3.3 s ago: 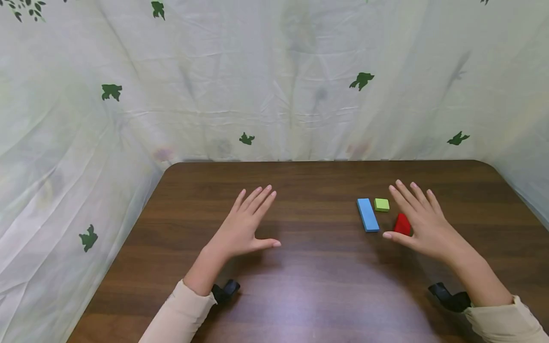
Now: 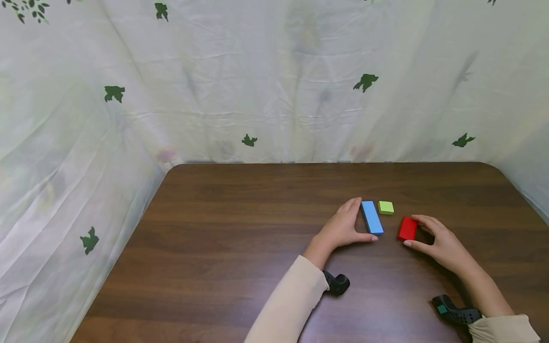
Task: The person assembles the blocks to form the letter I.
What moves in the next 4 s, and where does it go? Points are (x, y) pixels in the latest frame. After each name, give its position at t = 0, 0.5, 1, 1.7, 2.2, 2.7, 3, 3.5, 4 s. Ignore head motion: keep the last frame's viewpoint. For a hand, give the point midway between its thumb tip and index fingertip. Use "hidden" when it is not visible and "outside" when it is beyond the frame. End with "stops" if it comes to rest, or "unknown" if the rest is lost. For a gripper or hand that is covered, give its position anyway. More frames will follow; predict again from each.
long blue block: (372, 217) (373, 217) (371, 217) (371, 214) (369, 210) (361, 209) (351, 209) (335, 212) (326, 215)
left hand: (361, 217) (363, 216) (362, 216) (361, 213) (359, 210) (352, 209) (342, 211) (325, 213) (316, 216)

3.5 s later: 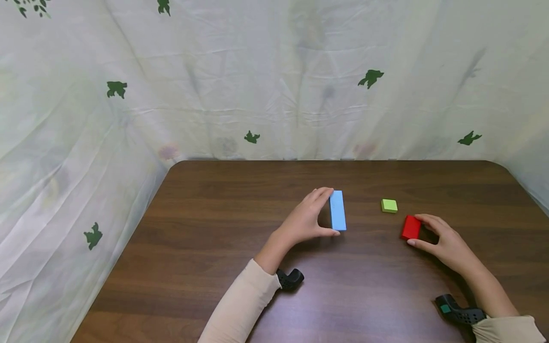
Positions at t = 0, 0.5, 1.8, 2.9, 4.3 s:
long blue block: (338, 211) (329, 213) hidden (324, 218) (324, 218)
red rectangular block: (411, 228) (411, 228) (411, 228) (409, 224) (376, 219)
right hand: (404, 229) (403, 229) (404, 229) (402, 225) (370, 221)

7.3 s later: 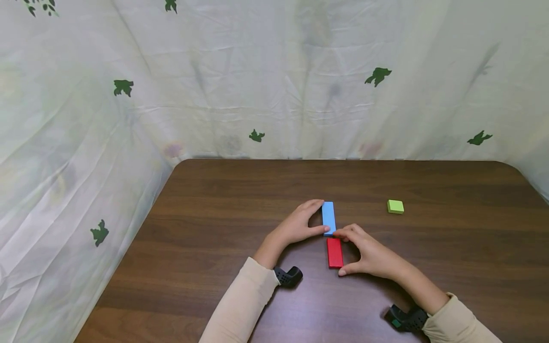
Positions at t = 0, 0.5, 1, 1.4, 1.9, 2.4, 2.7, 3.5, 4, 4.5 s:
right hand: (327, 254) (326, 253) (325, 251) (325, 250) (325, 250) (325, 250) (324, 250) (325, 250) (325, 250) (330, 238)

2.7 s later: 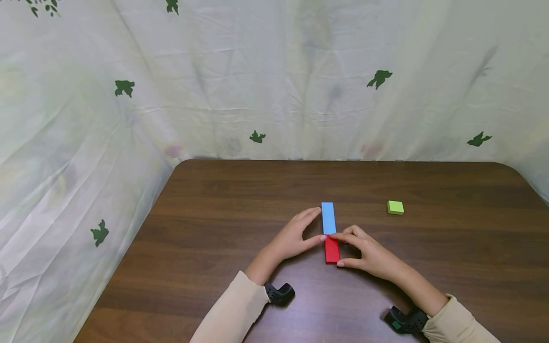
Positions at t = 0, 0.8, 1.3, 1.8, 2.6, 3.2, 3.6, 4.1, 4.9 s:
right hand: (325, 250) (326, 250) (326, 250) (331, 238) (349, 210) (373, 196) (380, 197) (383, 202) (387, 208)

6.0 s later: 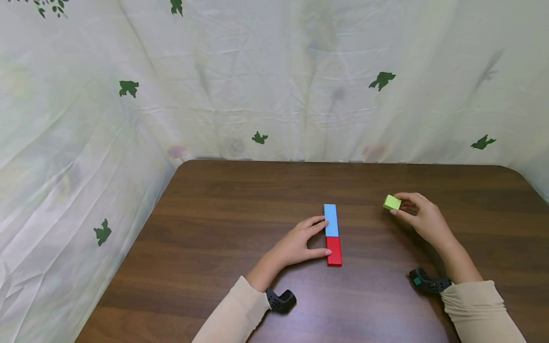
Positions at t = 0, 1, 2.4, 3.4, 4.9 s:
small green square block: (392, 203) (366, 189) (336, 191) (332, 195) (330, 196)
right hand: (384, 204) (359, 190) (327, 191) (324, 194) (323, 193)

